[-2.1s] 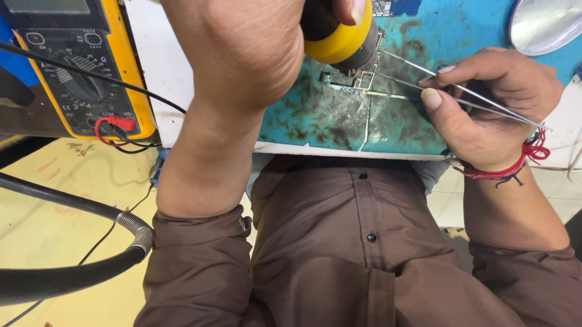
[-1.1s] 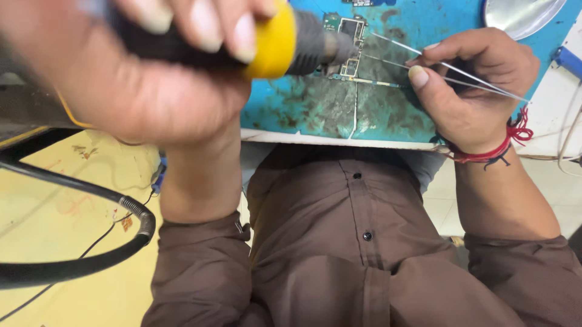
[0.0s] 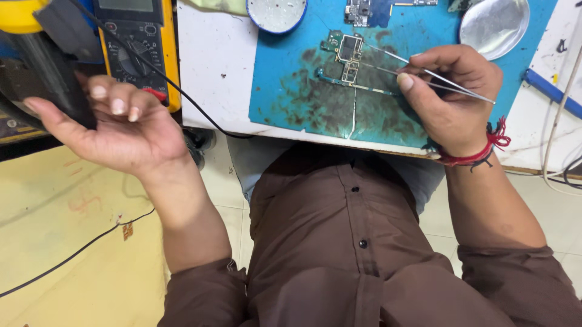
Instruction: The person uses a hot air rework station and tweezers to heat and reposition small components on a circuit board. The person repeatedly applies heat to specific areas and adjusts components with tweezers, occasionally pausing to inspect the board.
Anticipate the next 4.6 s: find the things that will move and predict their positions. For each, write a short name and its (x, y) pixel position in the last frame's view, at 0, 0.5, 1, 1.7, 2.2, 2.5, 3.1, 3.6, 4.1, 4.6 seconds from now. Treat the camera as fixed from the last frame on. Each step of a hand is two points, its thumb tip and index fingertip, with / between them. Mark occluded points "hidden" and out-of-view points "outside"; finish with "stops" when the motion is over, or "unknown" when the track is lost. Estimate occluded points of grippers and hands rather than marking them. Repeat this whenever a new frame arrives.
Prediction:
black and yellow hot air gun: (25, 29) (59, 36) stops
metal tweezers: (435, 80) (424, 69) (432, 65) (437, 62) (437, 65) (437, 67) (437, 66) (435, 65) stops
left hand: (38, 111)/(86, 81) (67, 106)/(122, 85) (309, 78)/(300, 73) (318, 75)/(309, 72) stops
right hand: (407, 77)/(421, 62) (402, 71)/(408, 56) (406, 68)/(414, 55) (410, 66)/(418, 53) (410, 68)/(419, 56) (410, 69)/(419, 58) stops

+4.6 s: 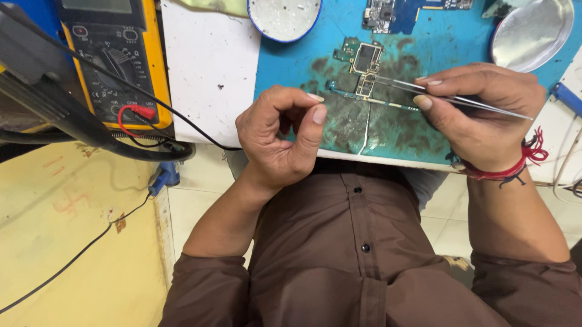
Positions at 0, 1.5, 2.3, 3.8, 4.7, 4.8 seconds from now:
metal tweezers: (453, 98) (456, 97) (457, 96) (453, 96) (459, 94) (464, 91)
right hand: (423, 97)/(434, 86) (425, 95)/(436, 85) (426, 94)/(437, 84) (423, 95)/(433, 86) (427, 92)/(439, 84) (432, 89)/(445, 81)

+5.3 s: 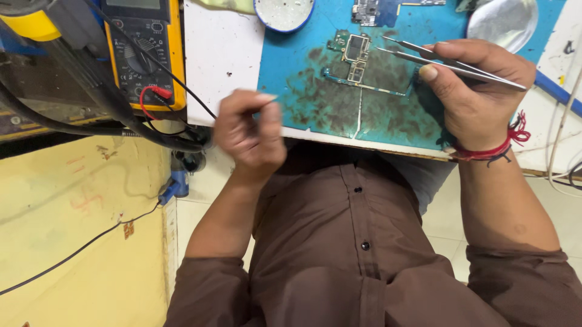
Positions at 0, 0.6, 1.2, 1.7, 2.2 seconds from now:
black and yellow hot air gun: (42, 36) (11, 47) (347, 150) (355, 145) (258, 152)
metal tweezers: (455, 65) (477, 137) (324, 194) (325, 164) (495, 130)
left hand: (270, 106)/(263, 101) (105, 126)/(80, 112) (292, 209)/(264, 187) (302, 211)/(287, 171) (185, 234)/(181, 177)
right hand: (425, 67)/(438, 50) (455, 133)/(458, 121) (319, 204)/(309, 212) (313, 193)/(308, 192) (530, 149)/(497, 101)

